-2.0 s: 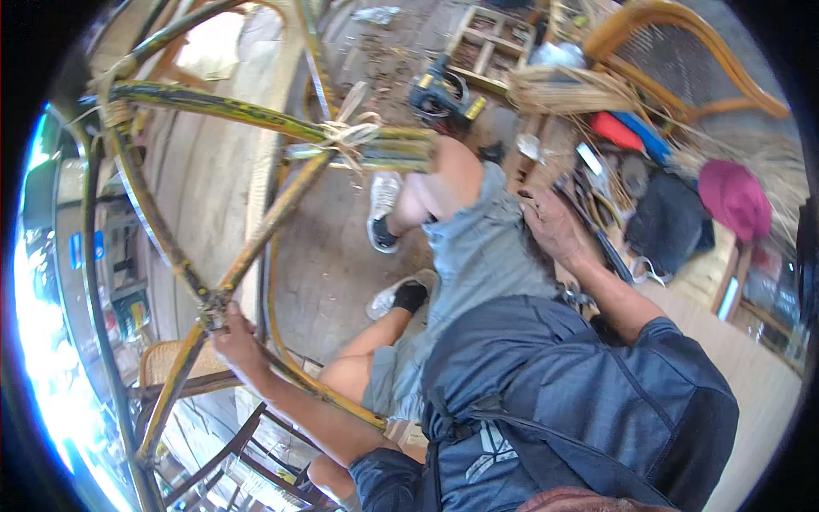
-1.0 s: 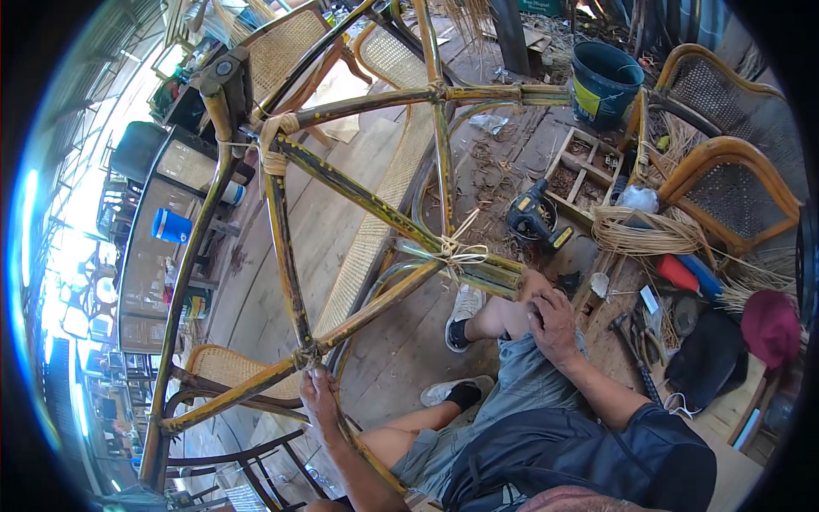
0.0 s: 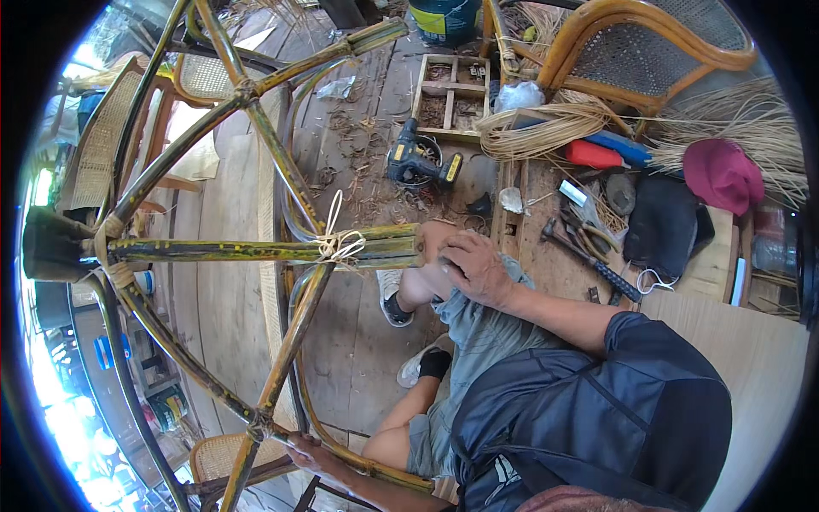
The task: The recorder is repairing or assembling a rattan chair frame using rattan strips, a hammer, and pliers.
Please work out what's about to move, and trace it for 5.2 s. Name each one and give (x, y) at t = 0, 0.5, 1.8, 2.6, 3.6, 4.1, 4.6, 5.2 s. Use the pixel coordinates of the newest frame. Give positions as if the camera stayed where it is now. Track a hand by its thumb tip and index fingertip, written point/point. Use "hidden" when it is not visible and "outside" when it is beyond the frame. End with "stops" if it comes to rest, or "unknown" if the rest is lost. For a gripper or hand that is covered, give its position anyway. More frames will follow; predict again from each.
rattan chair frame: (261, 421) (256, 423) (258, 430) (257, 431) (257, 443) (260, 447) stops
left hand: (292, 433)/(297, 428) (291, 429)/(295, 424) (297, 439)/(300, 433) (307, 438)/(310, 432) (340, 450)/(343, 444) (349, 440)/(353, 435) (351, 433)/(355, 428) (346, 421)/(349, 415)
right hand: (450, 270)/(444, 256) (451, 255)/(444, 241) (526, 82)/(528, 74) (530, 85)/(526, 72) (522, 66)/(527, 61) (513, 59)/(528, 51) (516, 68)/(527, 62) (521, 66)/(526, 59)

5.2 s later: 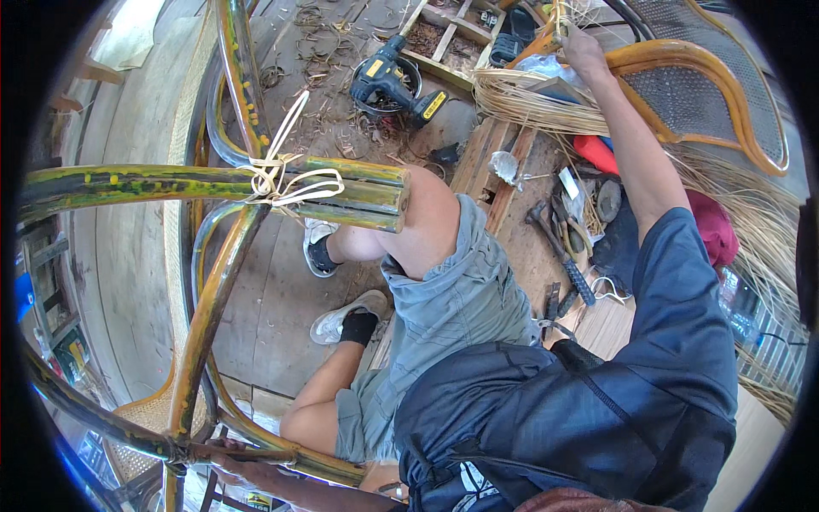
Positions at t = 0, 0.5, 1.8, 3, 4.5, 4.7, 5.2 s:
rattan chair frame: (178, 448) (172, 437) (166, 358) (161, 302) (156, 417) (146, 422) (171, 420)
left hand: (266, 404)/(268, 393) (243, 394)/(244, 380) (248, 461)/(237, 457) (242, 419)/(241, 418) (155, 435)/(158, 404) (151, 430)/(158, 411) (194, 438)/(180, 419)
right hand: (557, 36)/(564, 32) (577, 51)/(579, 36) (381, 190)/(371, 142) (381, 171)/(376, 125) (553, 318)/(559, 310) (545, 324)/(550, 315) (558, 286)/(552, 280)

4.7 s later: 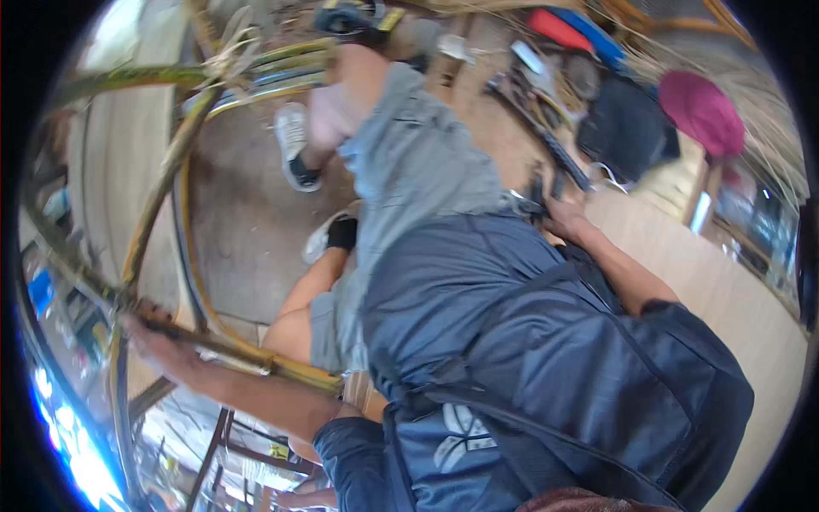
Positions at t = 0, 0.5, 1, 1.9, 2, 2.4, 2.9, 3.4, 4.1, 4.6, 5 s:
rattan chair frame: (125, 303) (139, 285) (142, 283) (144, 276) (145, 277) (137, 328) (143, 288) stops
black-handled shears: (535, 210) (542, 157) (313, 186) (182, 212) (184, 218) (180, 297) (195, 253) (214, 270) (208, 279) (209, 289) (202, 258)
left hand: (128, 309)/(139, 296) (155, 301)/(150, 288) (162, 286)/(149, 276) (160, 258)/(156, 273) (161, 258)/(158, 273) (163, 256)/(155, 269) (168, 264)/(151, 283) (169, 274)/(155, 281) (160, 281)/(159, 275) (159, 282)/(159, 280) (165, 278)/(159, 278)
right hand: (547, 221)/(553, 212) (541, 154)/(534, 150) (298, 193)/(315, 202) (167, 247)/(206, 216) (169, 249)/(206, 222) (166, 252)/(203, 218) (175, 265)/(211, 266) (190, 274)/(224, 281) (180, 280)/(220, 289) (188, 291)/(218, 301) (183, 279)/(215, 271)

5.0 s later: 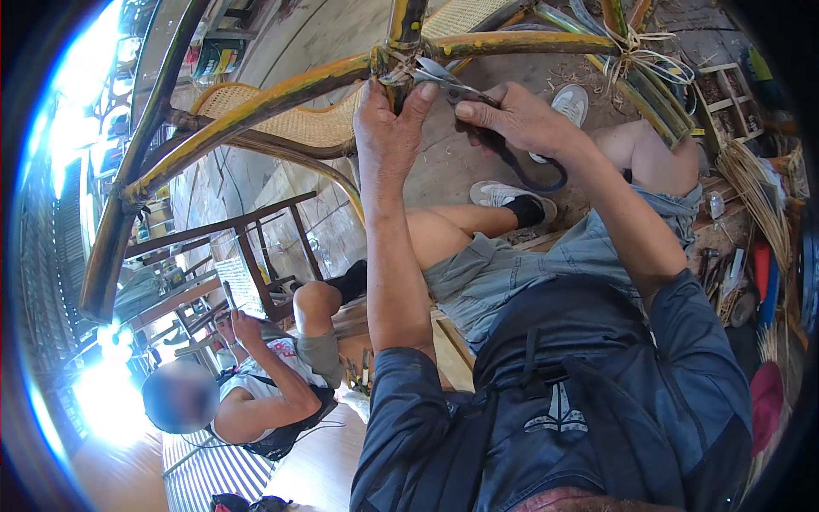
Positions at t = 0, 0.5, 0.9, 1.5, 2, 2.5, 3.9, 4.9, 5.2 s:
rattan chair frame: (401, 59) (408, 56) (406, 53) (401, 55) (411, 53) (405, 51) (417, 49) stops
black-handled shears: (484, 115) (457, 90) (524, 111) (707, 282) hidden hidden hidden hidden hidden
brown rattan binding strip: (399, 65) (399, 65) (399, 65) (399, 65) (415, 62) (405, 58) (389, 32) (432, 65) (425, 48)
left hand: (437, 84)/(415, 75) (436, 86)/(409, 75) (399, 80)/(392, 77) (369, 80)/(388, 87) (452, 91)/(462, 112) (336, 49)/(385, 44) (411, 41)/(410, 42) (463, 86)/(480, 97) (397, 21)/(427, 23)
right hand: (455, 107)/(471, 133) (446, 103)/(445, 87) (506, 113)/(496, 117) (697, 277)/(704, 272) (570, 146)/(571, 103) (443, 73)/(452, 77) outside (473, 85)/(471, 88) outside

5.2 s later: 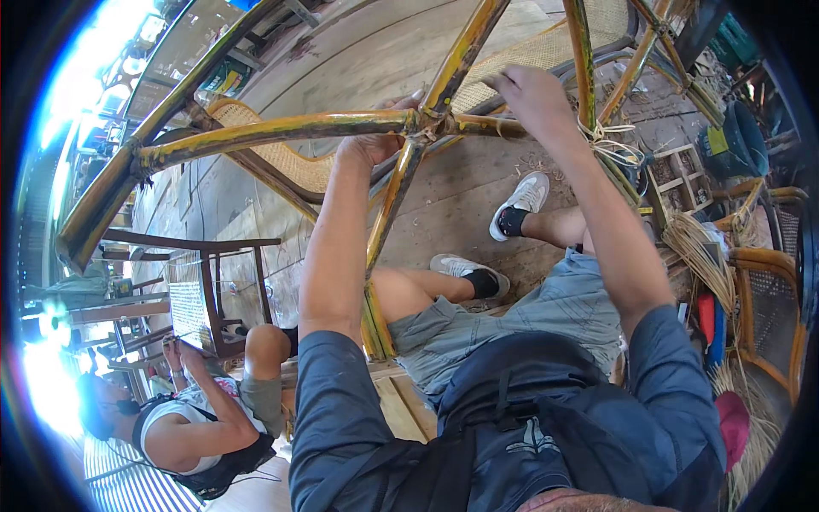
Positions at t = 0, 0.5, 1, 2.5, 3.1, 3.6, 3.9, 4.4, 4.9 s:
rattan chair frame: (426, 123) (417, 129) (417, 129) (426, 132) (417, 137) (412, 146) (410, 134) stops
brown rattan binding strip: (438, 123) (402, 145) (454, 143) (427, 98) (441, 149) (429, 156) (435, 129) (441, 122) (448, 135)
left hand: (414, 95)/(435, 102) (369, 153)/(373, 167) (486, 235)/(479, 241) (410, 108)/(414, 111) (406, 96)/(416, 96) (407, 96)/(415, 110) (381, 152)/(394, 172) (381, 155)/(394, 169) (422, 144)/(414, 149)
right hand: (485, 81)/(497, 90) (498, 76)/(499, 74) (484, 146)/(471, 156) (464, 68)/(474, 65) (484, 124)/(489, 114) (438, 174)/(436, 185) (469, 133)/(469, 155) (472, 86)/(489, 89) (510, 168)/(514, 146)

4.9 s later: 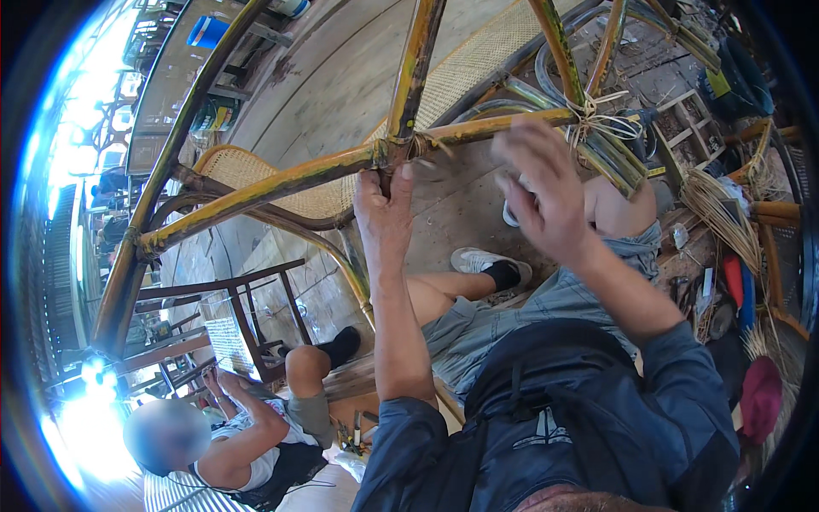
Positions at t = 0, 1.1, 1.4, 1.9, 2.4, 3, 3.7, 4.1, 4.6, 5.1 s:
brown rattan binding strip: (427, 145) (400, 125) (388, 110) (368, 174) (336, 102) (423, 134) (413, 153) (439, 158) (434, 137) (466, 156)
left hand: (401, 162)/(397, 166) (361, 155)/(372, 143) (382, 172)/(388, 163) (370, 188)/(357, 180) (316, 95)/(331, 95) (412, 103)/(424, 104) (401, 178)/(380, 168) (471, 198)/(462, 188) (446, 162)/(428, 145) (456, 202)/(450, 181)
right hand: (491, 176)/(491, 152) (379, 107)/(374, 111) (380, 88)/(362, 99) (397, 170)/(390, 159) (373, 125)/(371, 113) (452, 109)/(445, 89) (443, 157)/(453, 137) (447, 143)/(447, 159) (462, 108)/(465, 92) (459, 112)/(467, 103)

